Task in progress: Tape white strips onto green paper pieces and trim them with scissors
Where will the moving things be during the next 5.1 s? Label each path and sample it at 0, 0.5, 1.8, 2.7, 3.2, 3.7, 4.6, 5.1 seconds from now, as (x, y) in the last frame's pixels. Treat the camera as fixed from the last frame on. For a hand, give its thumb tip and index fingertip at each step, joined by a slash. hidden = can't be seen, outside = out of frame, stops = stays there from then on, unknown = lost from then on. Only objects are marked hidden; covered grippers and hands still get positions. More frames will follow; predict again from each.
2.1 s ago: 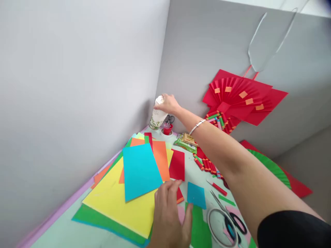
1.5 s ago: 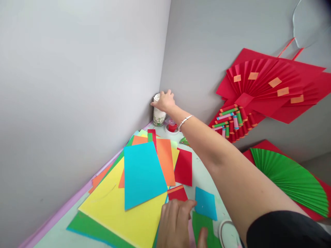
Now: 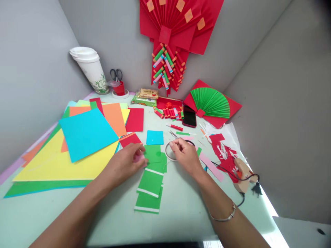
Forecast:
green paper square with damp spot: (153, 154) (153, 154) (152, 152) (155, 135) (156, 135) (151, 134) (154, 137) (156, 142)
white tissue: (226, 135) (226, 135) (226, 135) (226, 135) (225, 136) (226, 129) (228, 112) (170, 139)
green paper fan on red backing: (211, 103) (211, 103) (211, 103) (211, 103) (211, 103) (211, 103) (199, 106) (203, 104)
left hand: (146, 158)/(145, 154) (137, 157)/(139, 155) (148, 149)/(146, 145) (155, 135)/(147, 140) (155, 136)/(148, 140) (150, 134)/(144, 138) (153, 137)/(147, 142) (157, 141)/(153, 147)
right hand: (170, 144)/(172, 150) (168, 147)/(169, 152) (170, 147)/(169, 150) (186, 134)/(186, 137) (220, 128)/(223, 125) unknown

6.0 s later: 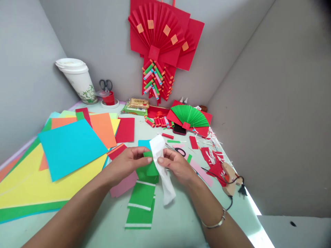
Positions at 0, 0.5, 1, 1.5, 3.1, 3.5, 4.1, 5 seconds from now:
green paper square with damp spot: (149, 164) (148, 161) (145, 152) (148, 158) (144, 145) (145, 149) (145, 154) (149, 157)
white tissue: (162, 167) (160, 167) (160, 168) (161, 169) (179, 137) (160, 154) (149, 169) (152, 167)
left hand: (154, 162)/(154, 156) (154, 156)/(150, 159) (155, 156)/(156, 151) (155, 154)/(147, 161) (143, 142)/(140, 147) (146, 143)/(143, 147) (149, 144)/(147, 146) (155, 149)/(152, 147)
right hand: (157, 160)/(155, 156) (158, 157)/(161, 152) unknown

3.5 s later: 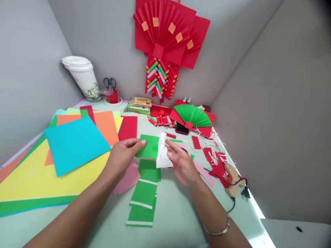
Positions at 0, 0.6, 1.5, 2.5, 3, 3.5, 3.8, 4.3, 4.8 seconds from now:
green paper square with damp spot: (148, 147) (148, 152) (152, 155) (150, 146) (154, 151) (131, 135) (131, 151) (140, 172) (146, 168)
white tissue: (163, 152) (152, 168) (155, 165) (148, 166) (149, 175) (200, 126) (205, 125) (204, 129) (204, 129)
left hand: (149, 141)/(145, 145) (152, 142)/(150, 144) (158, 147)/(155, 145) (150, 139)/(144, 145) (154, 143)/(148, 149) (128, 127)/(126, 131) (135, 140)/(130, 143) (148, 162)/(143, 163) (151, 158)/(146, 157)
right hand: (167, 153)/(164, 141) (155, 162)/(156, 154) (151, 162)/(152, 157) (150, 166)/(152, 151) (154, 158)/(157, 160) (205, 123)/(206, 120) (197, 131)/(196, 126) (161, 168)/(161, 165) (167, 165)/(167, 168)

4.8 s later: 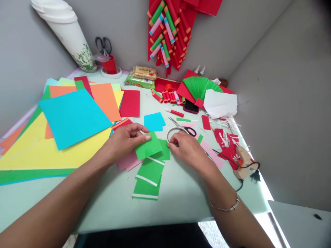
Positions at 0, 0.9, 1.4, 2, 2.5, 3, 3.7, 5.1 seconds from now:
green paper square with damp spot: (148, 146) (142, 146) (140, 142) (144, 143) (147, 147) (143, 145) (150, 154) (148, 137)
roll of white tape: (177, 136) (177, 136) (177, 136) (175, 131) (176, 127) (171, 132) (173, 135) (177, 123)
green paper piece with white strips: (151, 172) (146, 185) stops
plain green paper squares: (163, 151) (163, 151) (163, 151) (163, 151) (165, 149) (157, 157) (155, 160) (155, 160)
left hand: (153, 136)/(148, 135) (145, 143)/(135, 148) (142, 140)/(137, 141) (147, 143)/(146, 142) (146, 146)/(141, 150) (147, 143)/(144, 146) (149, 154)/(146, 159) (151, 139)/(147, 138)
right hand: (171, 144)/(171, 146) (150, 179)/(148, 175) (170, 146)/(171, 147) (174, 139)/(173, 143) (177, 137)/(173, 136) (164, 141)/(165, 143) (165, 145)/(169, 149) (170, 133)/(169, 122)

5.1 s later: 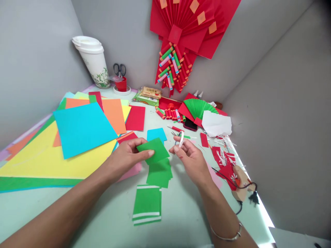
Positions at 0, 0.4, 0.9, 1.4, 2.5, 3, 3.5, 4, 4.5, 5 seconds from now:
roll of white tape: (181, 140) (177, 142) (174, 145) (168, 150) (168, 161) (167, 164) (167, 164) (166, 165) (163, 170) (164, 169)
left hand: (157, 153)/(152, 152) (152, 148)/(149, 143) (155, 148)/(154, 154) (153, 143)/(154, 146) (160, 154)/(160, 152) (161, 154)/(161, 152) (161, 154)/(162, 153) (162, 155)/(161, 154) (157, 150)/(156, 152) (153, 145)/(150, 146)
right hand: (174, 148)/(172, 138) (172, 149)/(169, 146) (169, 152)/(172, 149) (168, 153)/(168, 150) (165, 157)/(163, 159) (166, 157)/(163, 160) (166, 157)/(163, 161) (165, 158)/(163, 161) (163, 160)/(159, 154) (164, 159)/(161, 159)

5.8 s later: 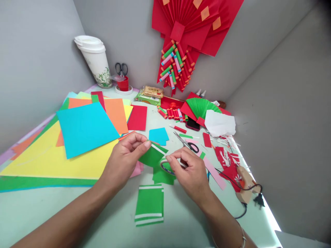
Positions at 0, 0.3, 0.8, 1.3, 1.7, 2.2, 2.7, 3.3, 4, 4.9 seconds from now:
green paper square with damp spot: (154, 155) (154, 156) (153, 157) (155, 159) (155, 161) (158, 162) (159, 165) (159, 167) (161, 167) (150, 176)
roll of white tape: (171, 167) (171, 165) (173, 165) (176, 164) (177, 164) (181, 163) (183, 164) (183, 165) (185, 164) (176, 169)
left hand: (153, 141)/(148, 145) (152, 141)/(148, 144) (152, 141)/(149, 146) (156, 145)/(148, 141) (157, 147)/(150, 145) (157, 147)/(151, 146) (162, 152)/(154, 146) (166, 157)/(159, 152) (162, 152)/(159, 150) (165, 163)/(162, 165)
right hand: (170, 158)/(169, 165) (170, 157)/(170, 164) (171, 157)/(171, 165) (171, 157)/(172, 164) (172, 157)/(173, 166) (174, 159)/(175, 167) (175, 159)/(177, 168) (174, 161)/(176, 169) (176, 159)/(178, 167) (172, 159)/(169, 166)

